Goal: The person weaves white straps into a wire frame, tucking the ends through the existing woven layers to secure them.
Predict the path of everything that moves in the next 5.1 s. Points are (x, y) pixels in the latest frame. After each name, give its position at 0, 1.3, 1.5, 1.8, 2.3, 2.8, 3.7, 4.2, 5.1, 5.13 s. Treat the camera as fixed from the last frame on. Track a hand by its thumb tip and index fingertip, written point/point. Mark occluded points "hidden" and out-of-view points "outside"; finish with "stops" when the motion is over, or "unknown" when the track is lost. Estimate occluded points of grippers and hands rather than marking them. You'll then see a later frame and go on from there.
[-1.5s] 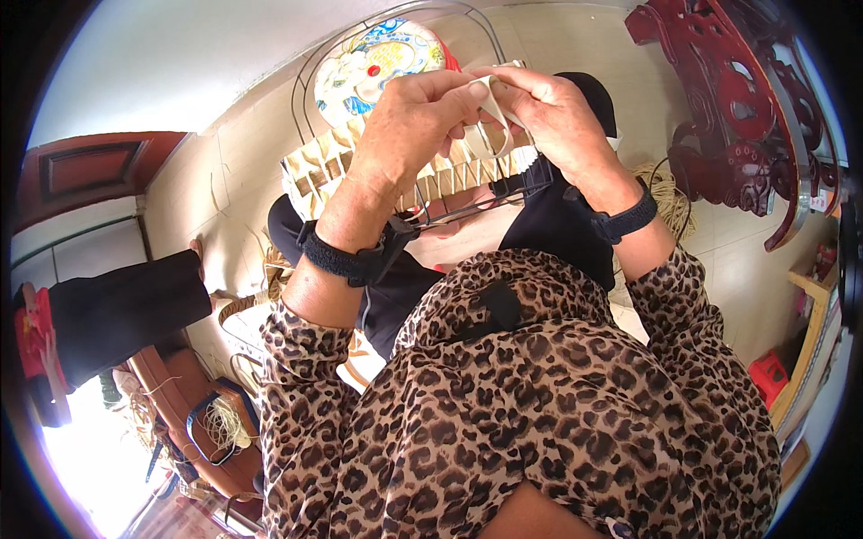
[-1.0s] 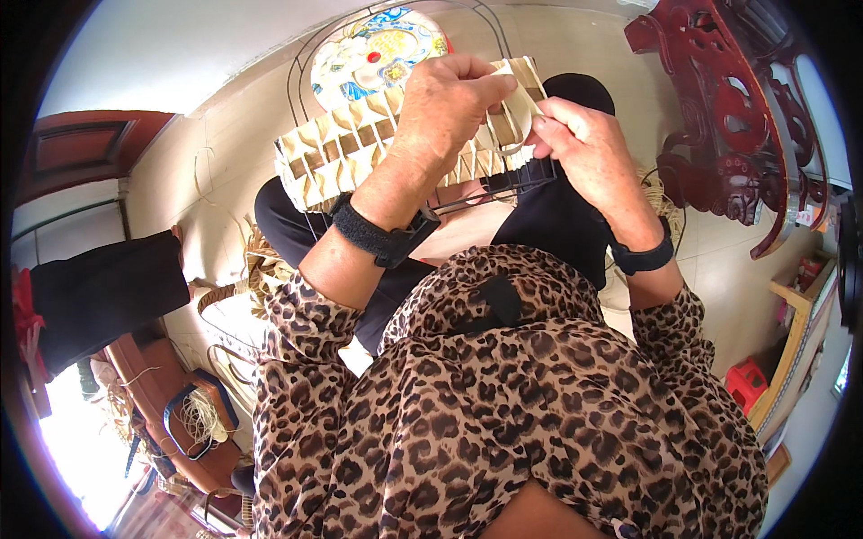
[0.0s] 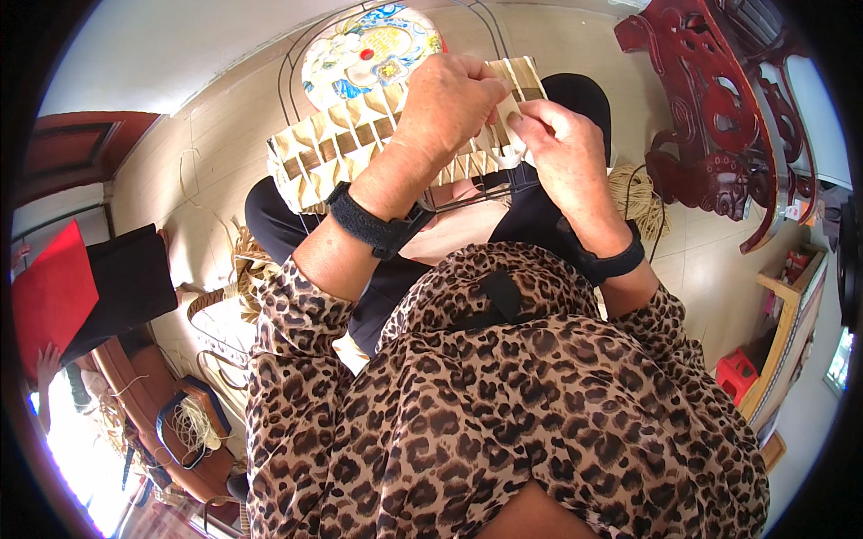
wire frame basket with woven straps: (405, 143) (398, 142) (403, 142) (405, 142) (401, 142) (391, 139) (375, 169) (376, 170) (369, 172) (369, 173)
long white strap: (510, 119) (504, 154) (506, 161) (514, 153) (505, 157) (491, 162) (474, 199) (469, 218) stops
left hand: (515, 75)/(508, 87) (479, 141)/(480, 134) (480, 148)/(488, 157) (501, 136)/(514, 174) (484, 135)/(489, 148) (471, 102)/(473, 81) (487, 147)/(476, 153) (461, 141)/(458, 122) (440, 134)/(453, 116) (441, 133)/(454, 116)
right hand: (524, 105)/(521, 106) (522, 102)/(525, 89) (524, 113)/(526, 99) (524, 110)/(527, 93) (520, 125)/(527, 104) (503, 134)/(510, 123) (490, 172)/(509, 159) (498, 175)/(491, 164) (492, 183)/(482, 172) (492, 183)/(481, 171)

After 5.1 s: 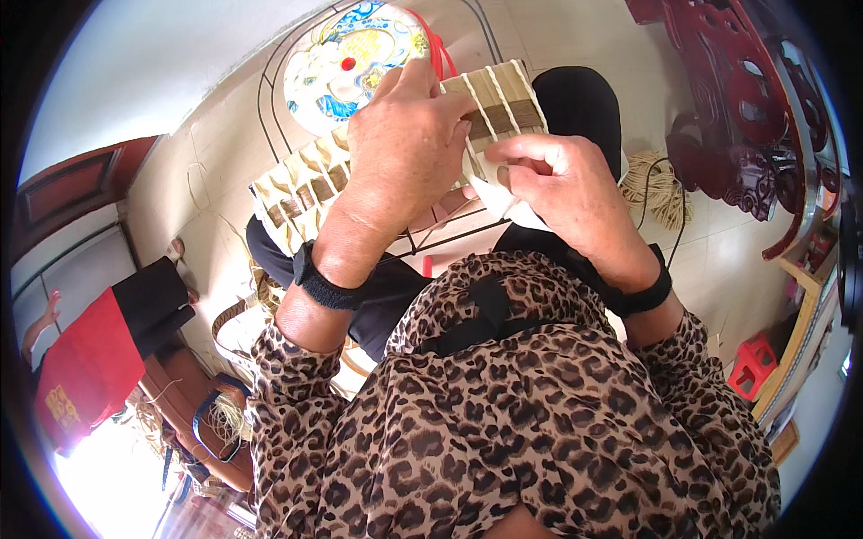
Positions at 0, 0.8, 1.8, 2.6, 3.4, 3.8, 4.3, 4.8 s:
wire frame basket with woven straps: (396, 158) (403, 163) (396, 166) (399, 177) (395, 168) (389, 161) (388, 150) (399, 151)
long white strap: (496, 198) (490, 190) (499, 187) (507, 213) (493, 213) (459, 219) (442, 210) (462, 198)
left hand: (463, 112)/(473, 94) (477, 113)/(477, 96) (459, 148)/(476, 132) (481, 190)/(492, 148) (459, 144)/(462, 112) (436, 136)/(435, 119) (435, 127)/(434, 124) (461, 121)/(457, 112)
right hand: (518, 158)/(506, 146) (511, 159)/(501, 146) (515, 144)/(516, 136) (523, 153)/(538, 151) (515, 165)/(521, 157) (483, 172)/(492, 165) (468, 155)/(476, 149) (482, 132)/(498, 117)

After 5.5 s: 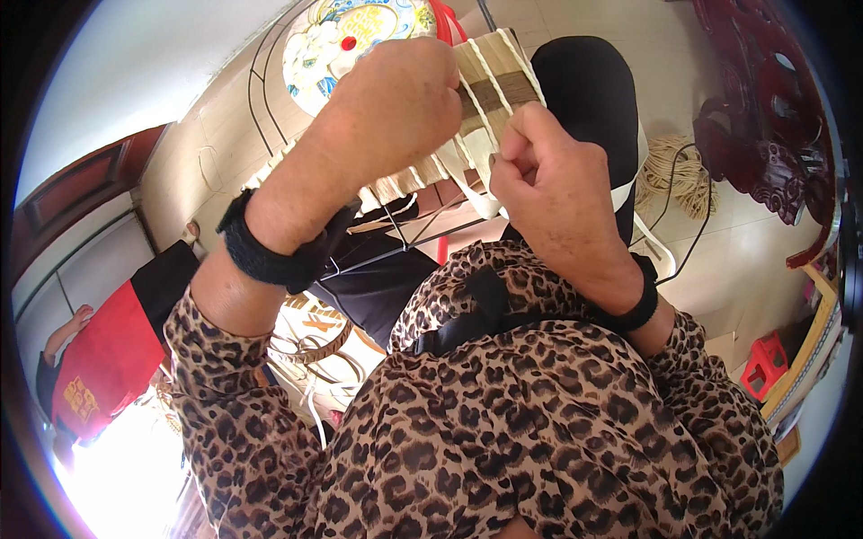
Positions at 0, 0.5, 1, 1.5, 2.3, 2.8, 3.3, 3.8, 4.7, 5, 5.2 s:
wire frame basket with woven straps: (398, 137) (393, 140) (394, 145) (400, 144) (417, 141) (419, 139) (418, 139) (418, 144) (418, 135) stops
long white strap: (483, 198) (475, 188) (476, 193) (479, 183) (494, 175) (501, 170) (492, 160) (464, 56) (447, 65) stops
left hand: (451, 72)/(452, 71) (444, 80)/(438, 94) (461, 87)/(445, 103) (444, 140)/(418, 157) (470, 67)/(465, 98) (472, 69)/(477, 83) (472, 80)/(461, 96) (428, 27)/(418, 32) (419, 16)/(418, 25) (417, 15)/(423, 21) (419, 13)/(424, 19)
right hand: (511, 149)/(522, 141) (499, 137)/(508, 129) (503, 138)/(513, 130) (505, 120)/(517, 113) (512, 114)/(522, 109) (531, 126)/(537, 115) (521, 98)/(523, 83) (536, 108)/(546, 109) (471, 41)/(465, 33) (468, 45)/(462, 40) (470, 46)/(461, 41)

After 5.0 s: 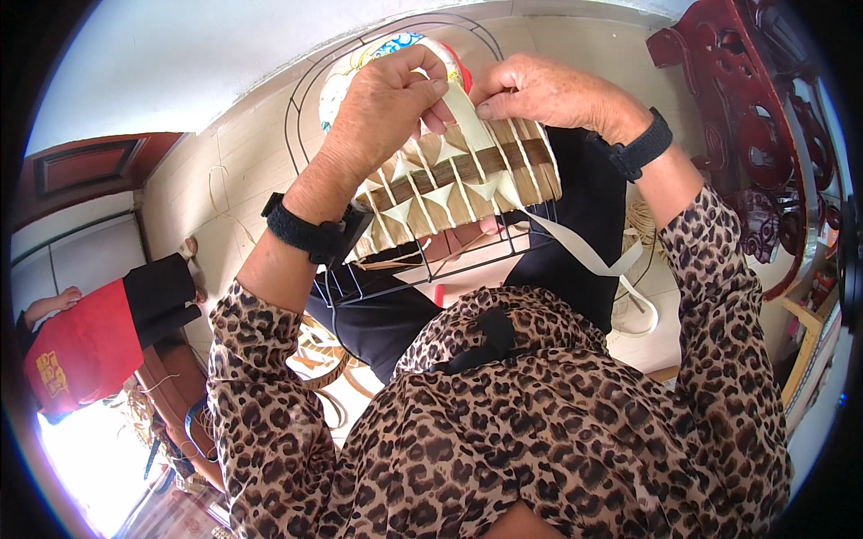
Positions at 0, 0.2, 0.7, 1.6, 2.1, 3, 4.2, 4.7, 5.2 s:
long white strap: (469, 119) (469, 118) (468, 89) (452, 58) (456, 62) (534, 110) (664, 99) (639, 175) (524, 67)
left hand: (450, 71)/(453, 77) (452, 70)/(455, 75) (456, 78)/(462, 90) (398, 46)/(402, 61) (460, 54)/(466, 77) (318, 18)/(341, 32) (456, 138)/(457, 96) (458, 163)/(460, 122) (494, 204)/(517, 170)
right hand: (490, 105)/(482, 99) (491, 106)/(481, 100) (459, 65)/(450, 55) (459, 81)/(460, 69) outside (436, 117)/(449, 111) unknown

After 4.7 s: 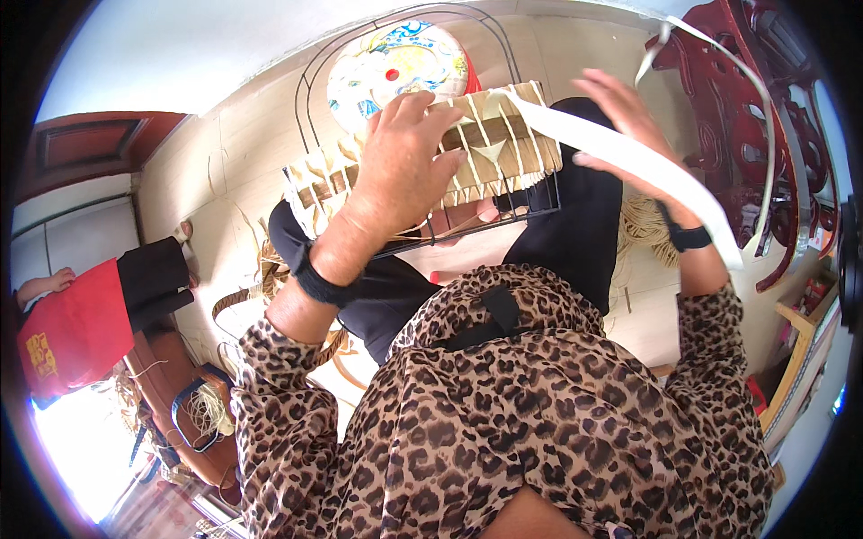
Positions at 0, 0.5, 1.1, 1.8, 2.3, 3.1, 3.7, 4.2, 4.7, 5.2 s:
wire frame basket with woven straps: (423, 156) (425, 164) (423, 167) (430, 155) (427, 159) (434, 155) (433, 155) (409, 143) stops
long white strap: (634, 159) (526, 53) (488, 48) (474, 57) (467, 57) (471, 58) (470, 69) (463, 69) (480, 50) (492, 55)
left hand: (461, 141)/(463, 101) (495, 182)/(517, 149) (491, 191)/(514, 150) (487, 185)/(520, 132) (488, 187)/(521, 133) (485, 177)/(517, 136) (460, 132)/(474, 107) (466, 80)/(461, 75) (493, 39)/(484, 57) (478, 54)/(471, 55)
right hand: (584, 130)/(589, 61) (493, 83)/(495, 74) (487, 79)/(505, 74) (530, 98)/(521, 77) (509, 72)/(525, 82) (512, 68)/(517, 69) (467, 80)/(467, 91) (468, 29)/(461, 35) (475, 37)/(473, 20) (520, 48)/(526, 50)

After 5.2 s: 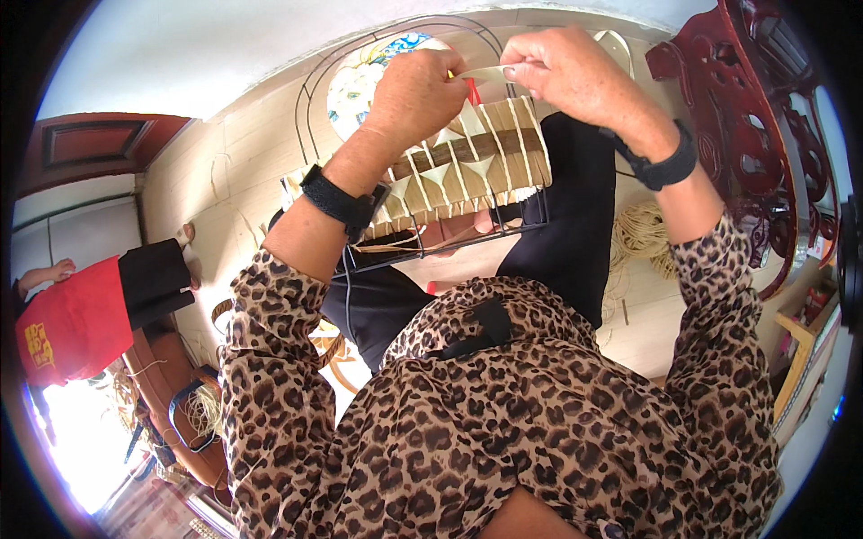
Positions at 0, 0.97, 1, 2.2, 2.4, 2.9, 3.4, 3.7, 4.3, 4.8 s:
wire frame basket with woven straps: (421, 164) (421, 164) (421, 164) (421, 164) (421, 164) (421, 164) (421, 164) (421, 164) (421, 164) (396, 172)
long white strap: (485, 71) (497, 115) (500, 118) (464, 76) (460, 125) (467, 144) (474, 151) (491, 147) (485, 139) (445, 87)
left hand: (472, 71)/(465, 71) (478, 69)/(464, 84) (477, 70)/(463, 84) (450, 60)/(437, 65) (472, 103)/(452, 105) (471, 146)/(469, 129) (481, 156)/(483, 125) (474, 162)/(477, 144) (487, 169)/(503, 138) (480, 162)/(484, 130)
right hand: (511, 64)/(519, 65) (529, 131)/(538, 127) (531, 135)/(540, 133) (485, 192)/(477, 174) (486, 147)/(485, 124) (491, 149)/(485, 130) (500, 167)/(486, 138) (508, 153)/(454, 126) (483, 155)/(490, 160) (486, 114)/(491, 108)

